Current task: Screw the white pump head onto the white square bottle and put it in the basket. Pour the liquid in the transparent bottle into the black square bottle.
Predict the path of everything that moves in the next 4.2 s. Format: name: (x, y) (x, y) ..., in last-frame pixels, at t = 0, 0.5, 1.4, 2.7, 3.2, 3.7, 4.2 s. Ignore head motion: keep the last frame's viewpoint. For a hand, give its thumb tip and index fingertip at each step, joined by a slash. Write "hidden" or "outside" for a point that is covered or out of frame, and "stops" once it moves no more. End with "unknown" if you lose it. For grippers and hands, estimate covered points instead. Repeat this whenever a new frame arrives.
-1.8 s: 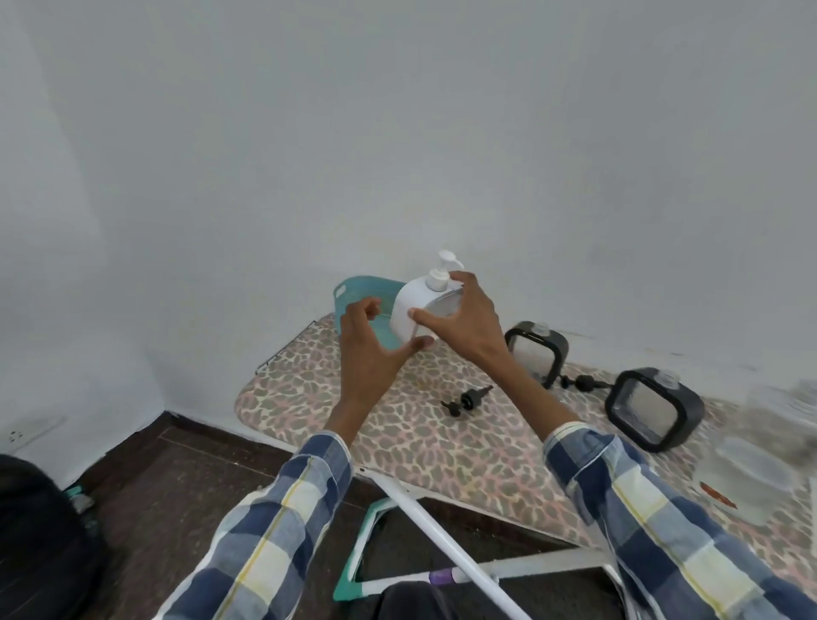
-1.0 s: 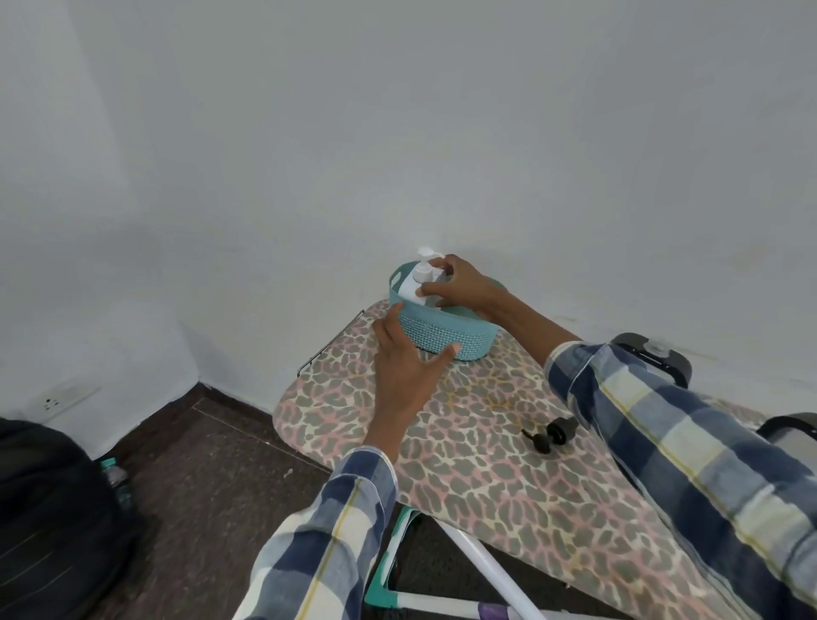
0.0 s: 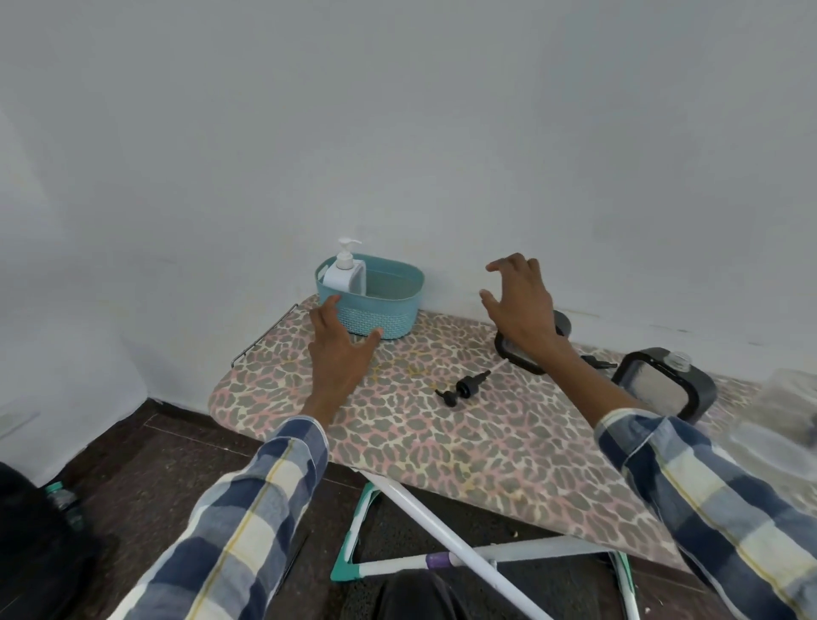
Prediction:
black square bottle: (529, 345) (542, 343) (582, 398) (577, 400) (582, 410) stops
large transparent bottle: (779, 428) (779, 428) (779, 428) (686, 414) (681, 411) (690, 407) (696, 403)
left hand: (379, 332)/(341, 302) (428, 341)/(398, 306) (570, 402)/(545, 355) (548, 391)/(549, 363) (553, 396)/(561, 371) (562, 396)/(554, 369) (562, 396)/(554, 369)
right hand: (484, 291)/(492, 269) (540, 330)/(550, 307) (663, 371)/(669, 342) (657, 450)/(708, 386) (657, 463)/(700, 387) (669, 458)/(699, 373) (679, 454)/(699, 368)

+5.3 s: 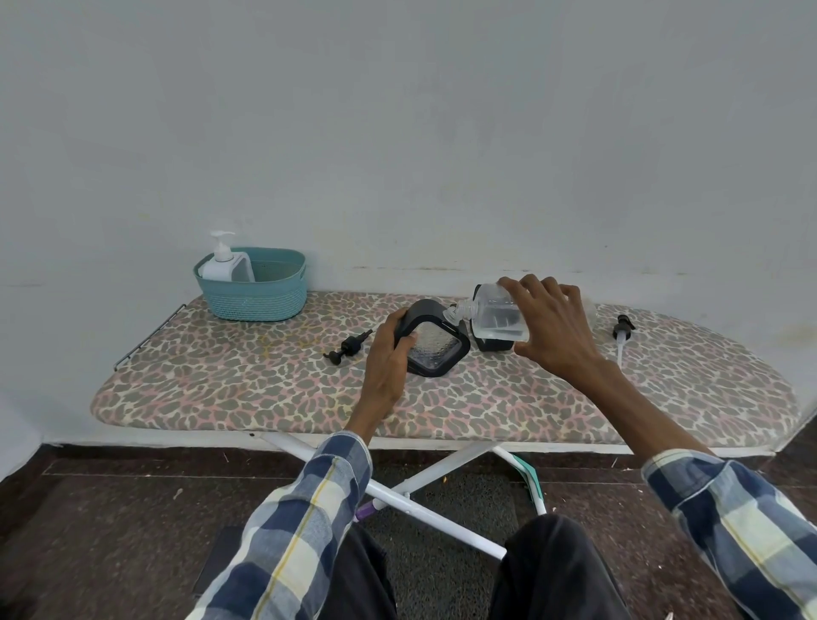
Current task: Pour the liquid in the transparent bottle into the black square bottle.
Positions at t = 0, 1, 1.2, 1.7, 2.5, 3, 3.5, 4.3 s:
right hand: (515, 351)/(506, 283) (523, 347)/(506, 281) (525, 347)/(506, 281) (526, 344)/(505, 281) (529, 342)/(506, 280) stops

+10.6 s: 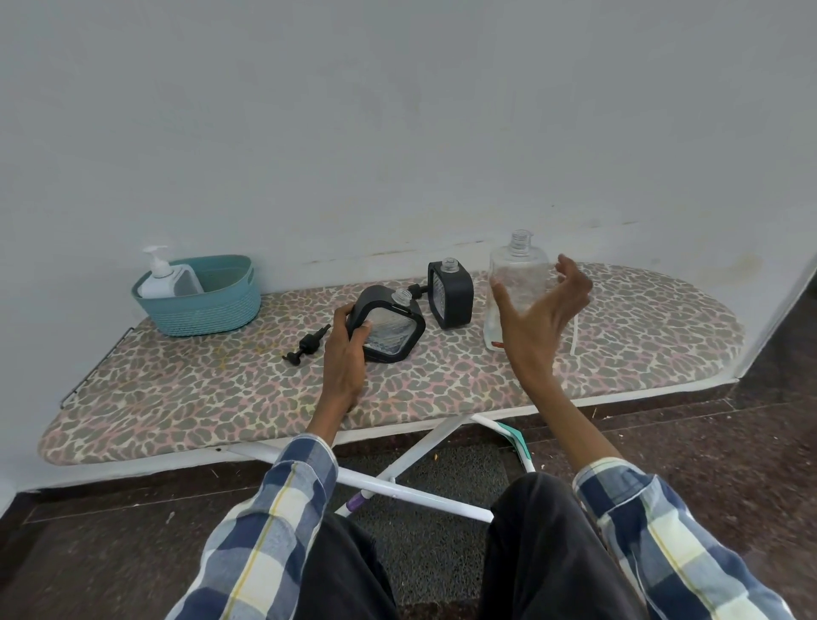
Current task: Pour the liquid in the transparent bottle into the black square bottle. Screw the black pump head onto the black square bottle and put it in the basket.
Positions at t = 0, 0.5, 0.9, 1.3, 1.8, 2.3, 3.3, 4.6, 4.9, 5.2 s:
black pump head: (308, 344) (308, 344) (308, 344) (310, 340) (288, 295) (308, 276) (385, 270) stops
left hand: (369, 320)/(367, 308) (361, 321)/(366, 310) (345, 328)/(343, 311) (319, 347)/(302, 342) (288, 303)/(285, 290) (294, 292)/(310, 271) (395, 285)/(369, 269) (389, 281)/(377, 277) (386, 279)/(383, 278) (389, 286)/(380, 280)
right hand: (493, 281)/(554, 263) (375, 312)/(411, 283) (367, 330)/(396, 303) (371, 340)/(395, 304) (382, 331)/(404, 298) stops

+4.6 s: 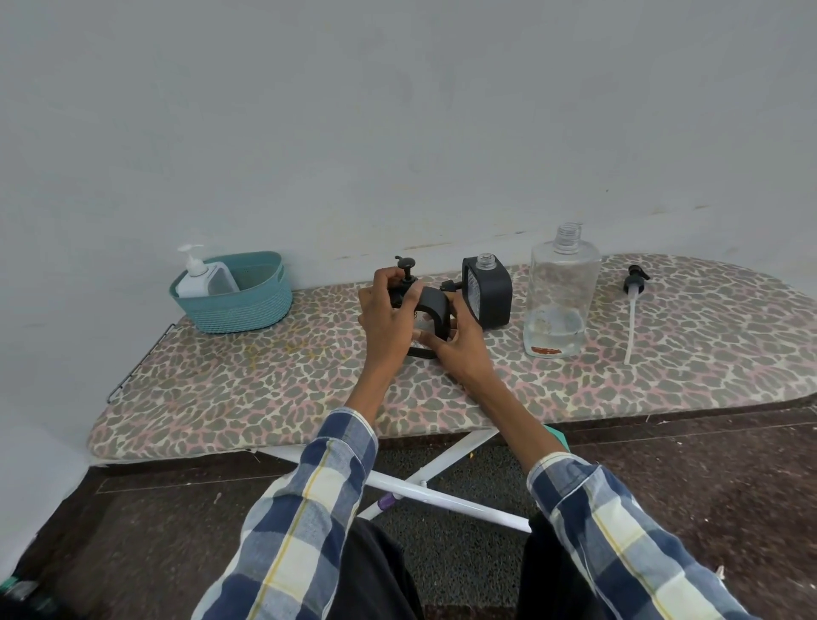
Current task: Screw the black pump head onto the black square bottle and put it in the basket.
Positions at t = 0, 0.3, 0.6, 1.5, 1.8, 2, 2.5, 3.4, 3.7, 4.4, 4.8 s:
left hand: (418, 281)/(406, 276) (414, 279)/(412, 277) (418, 286)/(409, 279) (412, 303)/(391, 293) (408, 305)/(390, 290) (412, 303)/(392, 289) (406, 306)/(391, 291) (405, 312)/(391, 295) (406, 311)/(391, 297) (407, 321)/(389, 300) (414, 315)/(391, 293)
right hand: (413, 328)/(434, 296) (413, 329)/(433, 297) (413, 328)/(433, 297) (403, 290)/(407, 273) (392, 290)/(407, 279) (397, 291)/(405, 278) (392, 290)/(402, 281) (389, 288)/(405, 286) (389, 290)/(406, 286) (392, 291)/(413, 290) (409, 278)/(410, 294)

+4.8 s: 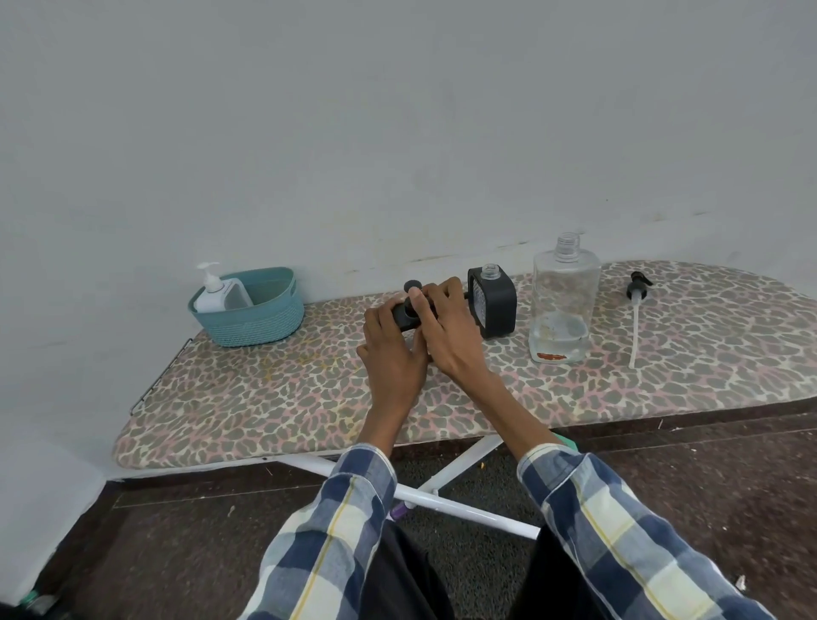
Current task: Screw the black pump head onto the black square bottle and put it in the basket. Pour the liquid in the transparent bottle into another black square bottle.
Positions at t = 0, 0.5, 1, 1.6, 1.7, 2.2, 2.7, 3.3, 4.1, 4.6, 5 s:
black square bottle: (416, 329) (417, 328) (385, 334) (292, 289) (272, 279) (238, 288) (234, 295) (233, 295) (247, 296) stops
black pump head: (414, 293) (412, 296) (380, 295) (277, 242) (255, 233) (222, 258) (223, 274) (220, 273) (236, 272) stops
left hand: (421, 324)/(399, 304) (425, 329)/(397, 301) (388, 349)/(365, 339) (257, 326)/(232, 314) (248, 325)/(212, 313) (245, 324)/(202, 309) (261, 335)/(207, 310) (264, 339)/(206, 308) (456, 311)/(425, 275) (525, 313)/(472, 279) (522, 305)/(472, 288)
right hand: (416, 289)/(418, 304) (399, 327)/(421, 298) (367, 343)/(400, 299) (282, 286)/(312, 250) (263, 276)/(291, 241) (235, 296)/(251, 262) (240, 313)/(249, 274) (234, 297)/(253, 266) (403, 276)/(404, 246) (533, 243)/(526, 210) (557, 263)/(602, 214)

